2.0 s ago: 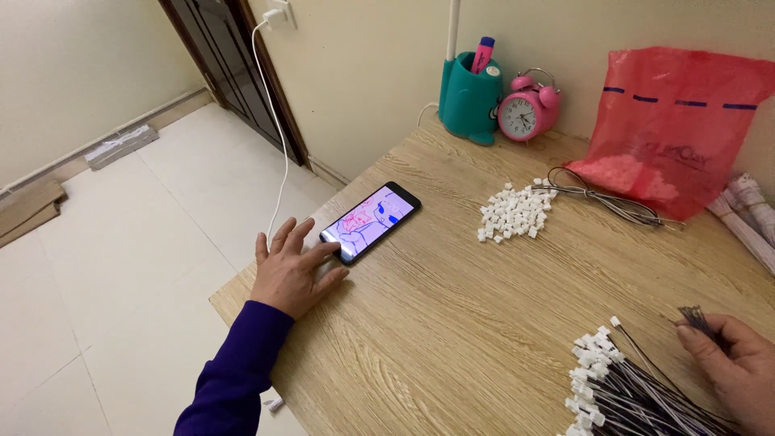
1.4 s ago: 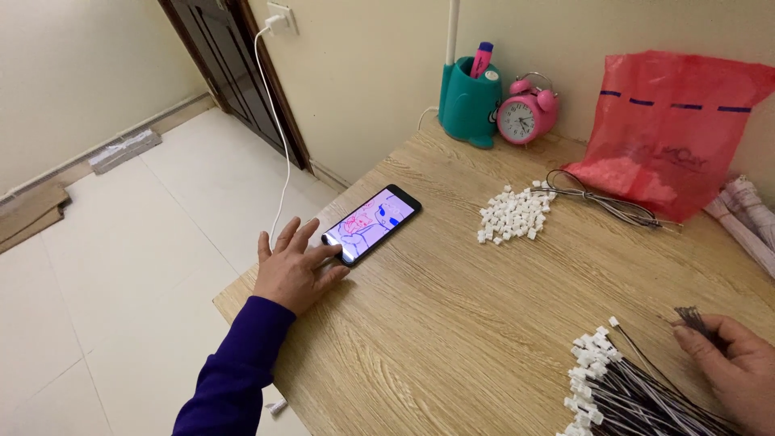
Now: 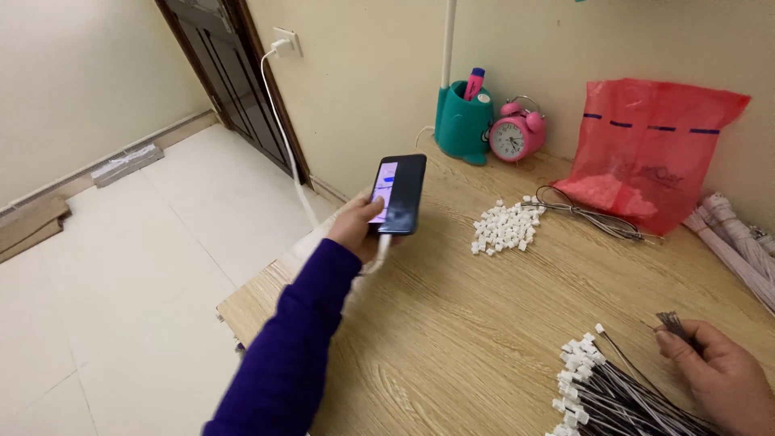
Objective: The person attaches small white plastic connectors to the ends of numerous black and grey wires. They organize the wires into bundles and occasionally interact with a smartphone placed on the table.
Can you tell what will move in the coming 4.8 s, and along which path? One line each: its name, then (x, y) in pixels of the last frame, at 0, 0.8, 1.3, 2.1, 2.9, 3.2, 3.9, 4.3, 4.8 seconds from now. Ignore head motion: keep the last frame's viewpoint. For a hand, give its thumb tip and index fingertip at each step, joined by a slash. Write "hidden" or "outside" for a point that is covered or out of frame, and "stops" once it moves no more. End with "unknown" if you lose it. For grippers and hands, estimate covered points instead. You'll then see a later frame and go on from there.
white charging cable: (300, 194) (315, 184) stops
left hand: (385, 201)/(390, 193) (402, 235)/(388, 191) (399, 232)/(383, 187) (393, 218)/(385, 190) (387, 217)/(384, 191) (390, 236)/(385, 194) (390, 235)/(379, 190) (392, 228)/(386, 192) (390, 228)/(386, 191)

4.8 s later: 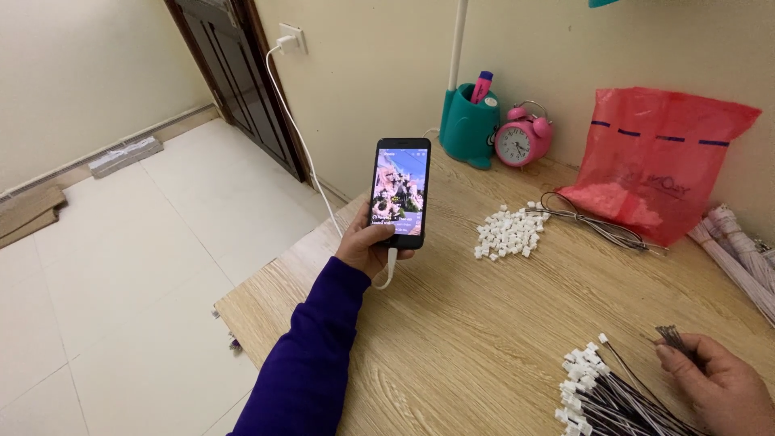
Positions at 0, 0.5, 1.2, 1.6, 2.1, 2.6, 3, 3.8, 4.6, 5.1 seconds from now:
black smartphone: (400, 193) (396, 195) (363, 233) (368, 240) (375, 239) stops
white charging cable: (316, 180) (316, 180) (291, 186) (299, 185) (288, 187) (293, 192) stops
left hand: (394, 230)/(390, 192) (372, 204)/(400, 199) (340, 224)/(349, 226) (341, 239)/(349, 228) (371, 275)/(347, 245) (370, 268)/(348, 223) (378, 270)/(357, 227) (371, 268)/(346, 226) (403, 277)/(384, 232) (363, 289)/(345, 237)

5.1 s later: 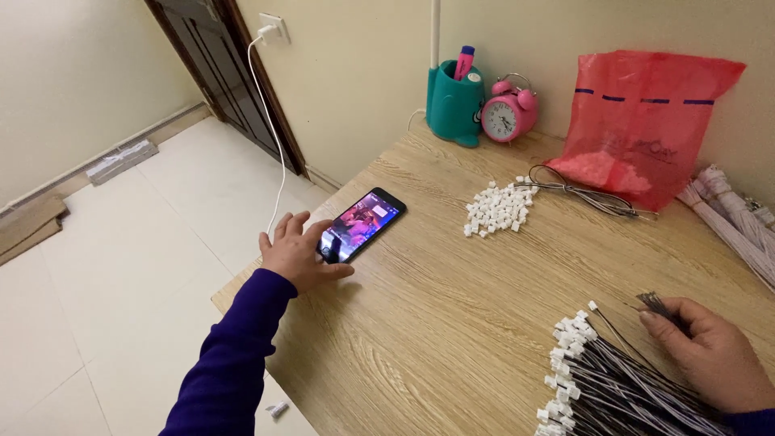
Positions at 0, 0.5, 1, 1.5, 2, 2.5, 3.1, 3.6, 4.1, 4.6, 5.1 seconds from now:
bunch of grey wires: (656, 306) (676, 308) (684, 298) (684, 298) (691, 302) (688, 308) (682, 309) (678, 311) (726, 287) (665, 282) (666, 282)
black and white wire pair with white connector: (592, 305) (592, 305) (592, 305) (589, 304) (629, 290) (633, 295) (636, 297) (642, 302) (639, 281) (649, 265) (656, 262)
left hand: (352, 273)/(332, 224) (409, 252)/(405, 213) (587, 307)/(608, 299) (584, 304)/(593, 299) (626, 289)/(629, 286) (630, 291)/(636, 289) (631, 294)/(635, 289) (632, 297)/(637, 292) (634, 279)/(639, 277) (632, 269)/(643, 261) (642, 280)/(637, 278)
right hand: (647, 320)/(641, 311) (655, 316)/(652, 298) (669, 300)/(662, 302) (667, 298)/(660, 301) (668, 300)/(665, 298) (663, 305)/(662, 302) (659, 310)/(663, 315) (656, 309)/(663, 311) (706, 284)/(699, 282) (665, 290)/(651, 300) (659, 292)/(651, 304)

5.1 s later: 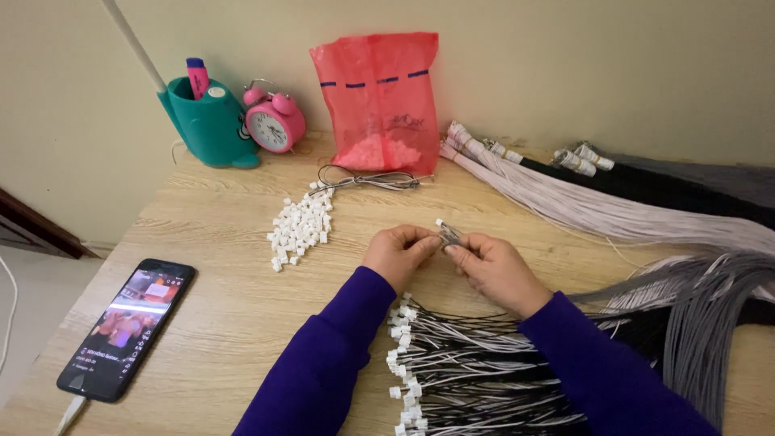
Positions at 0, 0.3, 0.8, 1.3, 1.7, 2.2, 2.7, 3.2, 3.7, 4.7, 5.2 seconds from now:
bunch of grey wires: (452, 237) (457, 238) (462, 238) (461, 238) (466, 238) (472, 244) (470, 245) (467, 248) (468, 234) (479, 228) (475, 230)
black and white wire pair with white connector: (440, 223) (439, 222) (442, 222) (444, 223) (436, 228) (434, 229) (433, 229) (433, 229) (445, 224) (466, 214) (466, 213)
black and white wire pair with white connector: hidden (408, 296) (408, 296) (414, 287) (439, 245) (436, 248) (436, 248) (439, 248) (439, 241) (467, 216) (467, 216)
left hand: (438, 241)/(436, 239) (437, 245)/(437, 243) (410, 286)/(417, 274) (413, 286)/(421, 283) (433, 243)/(437, 238) (431, 243)/(437, 240) (432, 243)/(439, 240) (433, 245)/(439, 241) (434, 239)/(438, 236) (419, 294)/(426, 287) (415, 308)/(418, 293)
right hand: (450, 249)/(450, 260) (452, 250)/(453, 253) (455, 253)/(453, 255) (455, 252)/(452, 257) (456, 246)/(451, 246) (455, 250)/(456, 249) (456, 252)/(457, 251) (453, 253)/(458, 252) (459, 236)/(456, 232) (476, 234)/(479, 248) (473, 238)/(476, 244)

